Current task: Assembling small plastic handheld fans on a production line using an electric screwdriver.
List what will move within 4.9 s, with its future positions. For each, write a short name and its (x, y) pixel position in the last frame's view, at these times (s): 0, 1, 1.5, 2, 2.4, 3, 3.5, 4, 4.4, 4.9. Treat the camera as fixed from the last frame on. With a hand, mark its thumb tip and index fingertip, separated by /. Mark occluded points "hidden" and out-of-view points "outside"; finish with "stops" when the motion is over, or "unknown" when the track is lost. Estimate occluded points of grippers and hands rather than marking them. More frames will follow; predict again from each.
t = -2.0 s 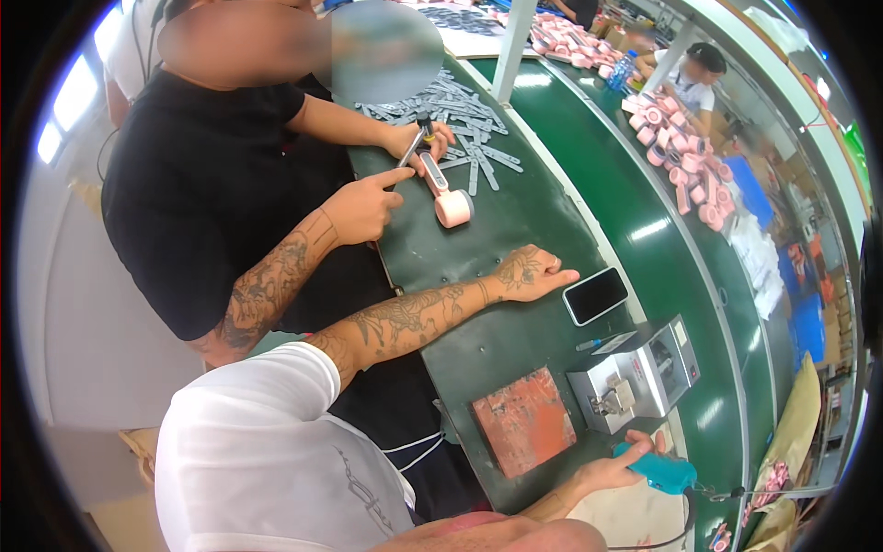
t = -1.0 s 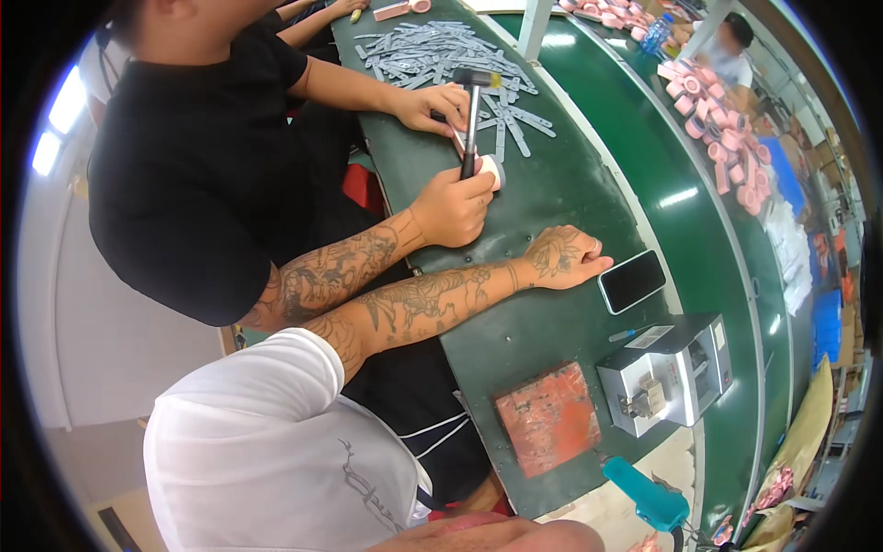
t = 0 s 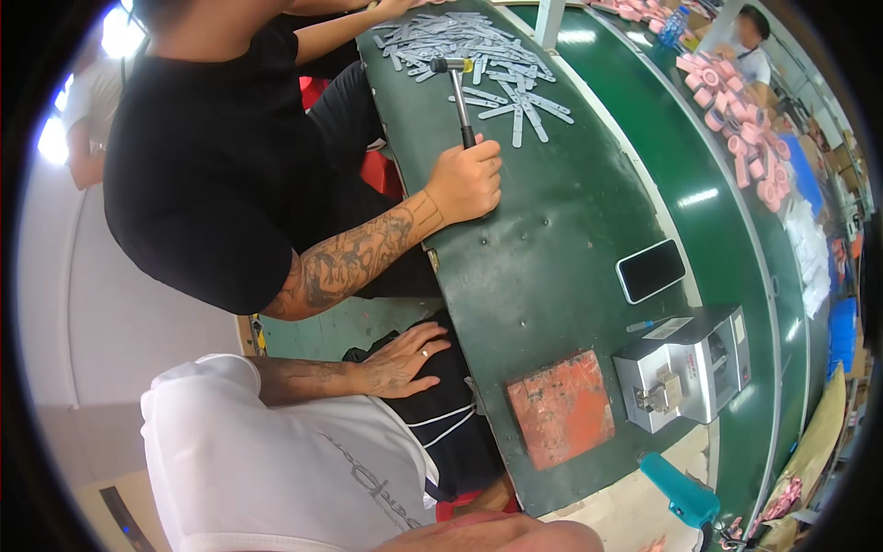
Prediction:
left hand: (436, 380)/(449, 350) (535, 319)/(540, 321) (502, 142)/(508, 153) (563, 280)/(562, 271) (509, 336)/(518, 316) (480, 323)/(491, 297) (484, 331)/(498, 328) (498, 345)/(510, 337) (514, 335)/(521, 317) (501, 335)/(511, 317)

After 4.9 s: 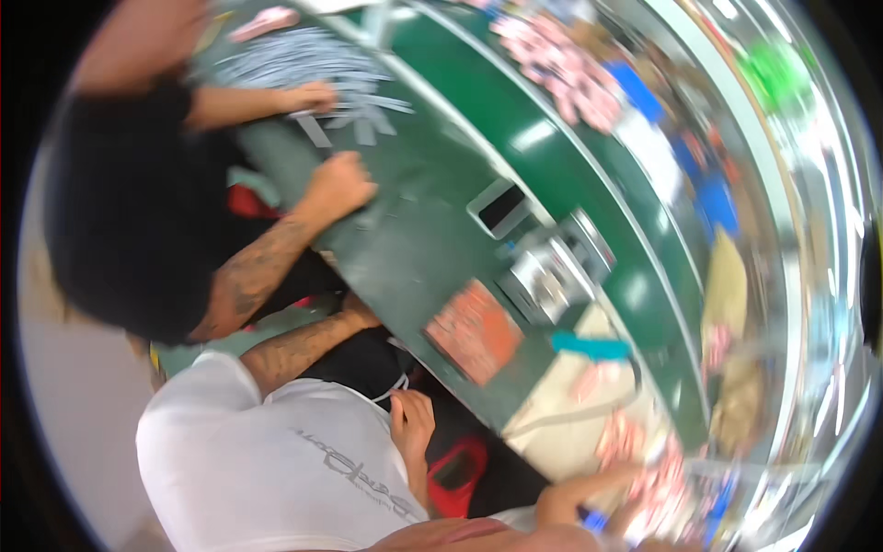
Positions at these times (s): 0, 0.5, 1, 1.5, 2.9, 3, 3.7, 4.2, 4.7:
teal electric screwdriver: (592, 346) (592, 346) (585, 330) (579, 369) (579, 399) (577, 401) (574, 439) (582, 434) (613, 362)
pink handheld fan: (586, 385) (586, 385) (586, 385) (586, 385) (586, 385) (586, 385) (598, 373) (592, 377) (507, 346)
left hand: (395, 306)/(397, 288) (377, 306)/(381, 285) (408, 403)/(407, 394) (484, 451)/(514, 382) (564, 119)/(576, 115) (559, 181)/(564, 173) (587, 383)/(582, 362) (581, 378)/(582, 368) (497, 340)/(507, 328)
right hand: (397, 397)/(398, 395) (469, 381)/(466, 375) (557, 332)/(592, 334) (549, 364)/(586, 362) (563, 395)/(572, 381) (561, 395)/(572, 381) (540, 434)/(546, 418) (557, 432)/(567, 415) (607, 382)/(586, 331)

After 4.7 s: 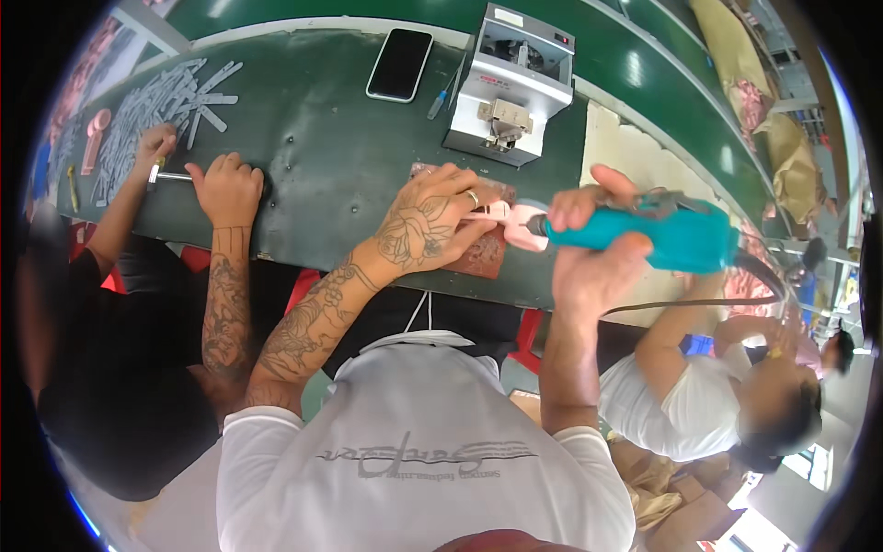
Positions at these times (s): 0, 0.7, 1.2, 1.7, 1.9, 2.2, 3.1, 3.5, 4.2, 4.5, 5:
teal electric screwdriver: (646, 232) (601, 207) (603, 204) (617, 143) (592, 106) (585, 106) (589, 174) (608, 129) (612, 201) (602, 193) (609, 198)
pink handheld fan: (506, 221) (494, 230) (496, 231) (503, 220) (496, 219) (497, 213) (489, 210) (493, 209) (491, 216) (477, 207) (468, 238)
left hand: (487, 223)/(493, 201) (491, 238)/(489, 212) (494, 240)/(485, 222) (495, 225)/(490, 200) (500, 236)/(504, 204) (497, 229)/(499, 197) (503, 234)/(497, 208) (495, 221)/(498, 195) (490, 219)/(495, 196) (484, 215)/(491, 198) (498, 226)/(501, 205)
right hand: (650, 254)/(591, 169) (581, 215)/(548, 158) (582, 210)/(550, 157) (597, 136)/(564, 115) (553, 90)/(539, 82) (545, 95)/(531, 93) (556, 165)/(546, 167) (568, 110)/(551, 101) (585, 192)/(568, 164) (566, 193)/(554, 169) (596, 190)/(574, 177)

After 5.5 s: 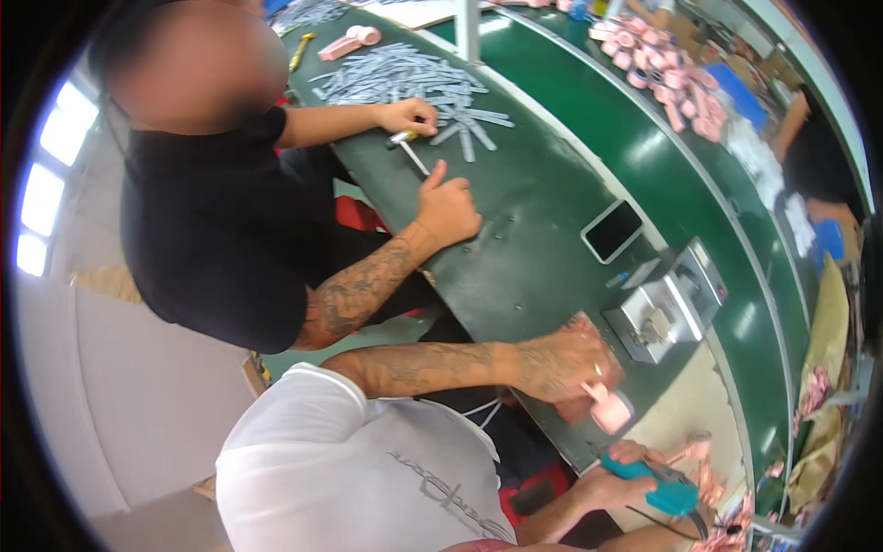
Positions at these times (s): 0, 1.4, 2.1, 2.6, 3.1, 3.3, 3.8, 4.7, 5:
teal electric screwdriver: (654, 483) (642, 466) (637, 468) (629, 516) (645, 490) (670, 459) (754, 389) (704, 388) (692, 390)
pink handheld fan: (602, 402) (501, 193) stops
pink handheld fan: (688, 451) (688, 451) (685, 458) (684, 461) (625, 427) (602, 406) (611, 400) (613, 388) (611, 387)
left hand: (587, 391)/(602, 378) (597, 404)/(627, 389) (724, 416)/(728, 401) (680, 470)/(687, 444) (610, 419)/(621, 412) (575, 406)/(586, 395) (606, 387)/(610, 375) (600, 390)/(613, 369) (599, 392)/(610, 369)
right hand: (654, 489)/(653, 447) (631, 457)/(638, 433) (624, 457)/(633, 445) (621, 504)/(627, 481) (634, 481)/(633, 453) (671, 470)/(664, 418) (770, 384)/(748, 345) (698, 367)/(685, 352) (684, 373)/(671, 359)

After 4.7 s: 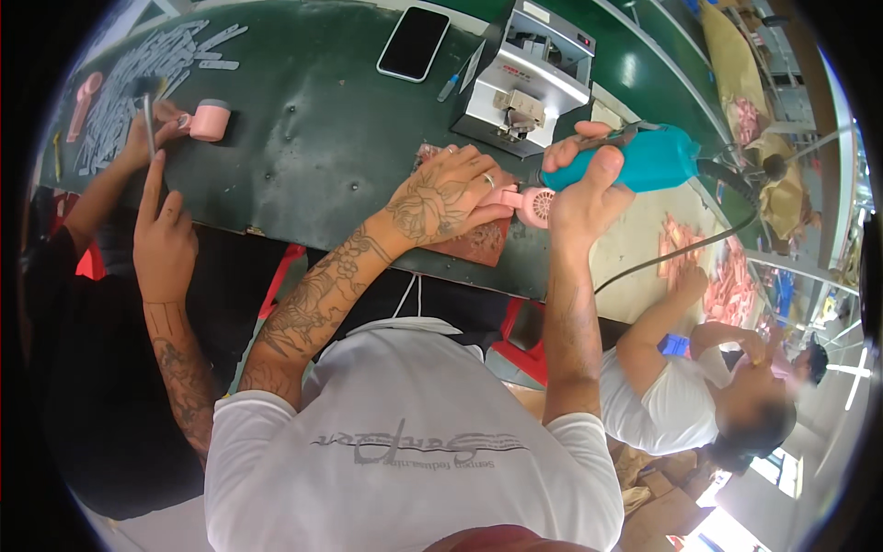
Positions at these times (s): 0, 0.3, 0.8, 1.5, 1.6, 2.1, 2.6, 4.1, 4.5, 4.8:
teal electric screwdriver: (628, 159) (613, 166) (603, 157) (626, 145) (633, 183) (604, 198) (621, 194) (629, 133) (629, 137) (619, 135)
pink handheld fan: (517, 201) (514, 202) (513, 201) (512, 201) (515, 204) (508, 201) (510, 209) (177, 145) stops
left hand: (503, 213)/(502, 182) (502, 216)/(500, 184) (504, 214)/(498, 184) (493, 207)/(499, 186) (494, 206)/(502, 184) (493, 204)/(503, 185) (497, 218)/(504, 194) (349, 64)/(329, 93) (360, 65)/(337, 92) (361, 67)/(336, 94)
right hand: (605, 137)/(577, 125) (590, 151)/(564, 139) (578, 141)/(555, 144) (594, 127)/(572, 114) (605, 167)/(581, 142) (583, 194)/(561, 175) (627, 185)/(593, 169) (607, 116)/(586, 121) (605, 119)/(583, 121) (597, 117)/(577, 122)

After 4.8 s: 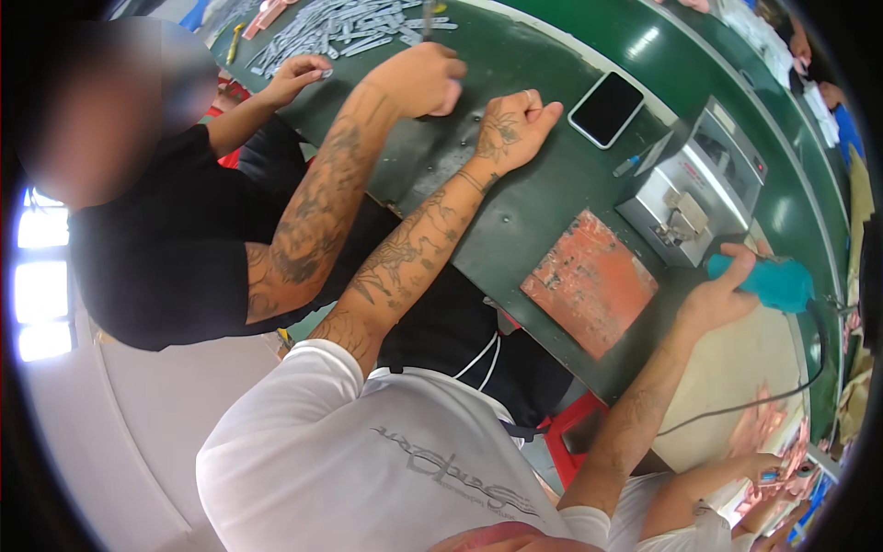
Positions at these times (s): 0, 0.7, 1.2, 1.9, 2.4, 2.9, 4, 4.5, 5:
teal electric screwdriver: (766, 280) (765, 280) (756, 280) (754, 267) (755, 267) (754, 270) (754, 267) (760, 267) (747, 274)
left hand: (560, 108)/(529, 122) (562, 113)/(531, 126) (559, 117)/(529, 128) (559, 113)/(525, 124) (558, 113)/(525, 124) (559, 115)/(524, 126) (562, 113)/(535, 124) (427, 112)/(446, 102) (403, 121)/(413, 124)
right hand: (754, 253)/(734, 252) (749, 254)/(735, 248) (734, 249)/(746, 240) (729, 241)/(745, 238) (734, 242)/(744, 239) (732, 245)/(744, 239) (728, 244)/(749, 241) (737, 243)/(750, 236) (721, 246)/(741, 241)

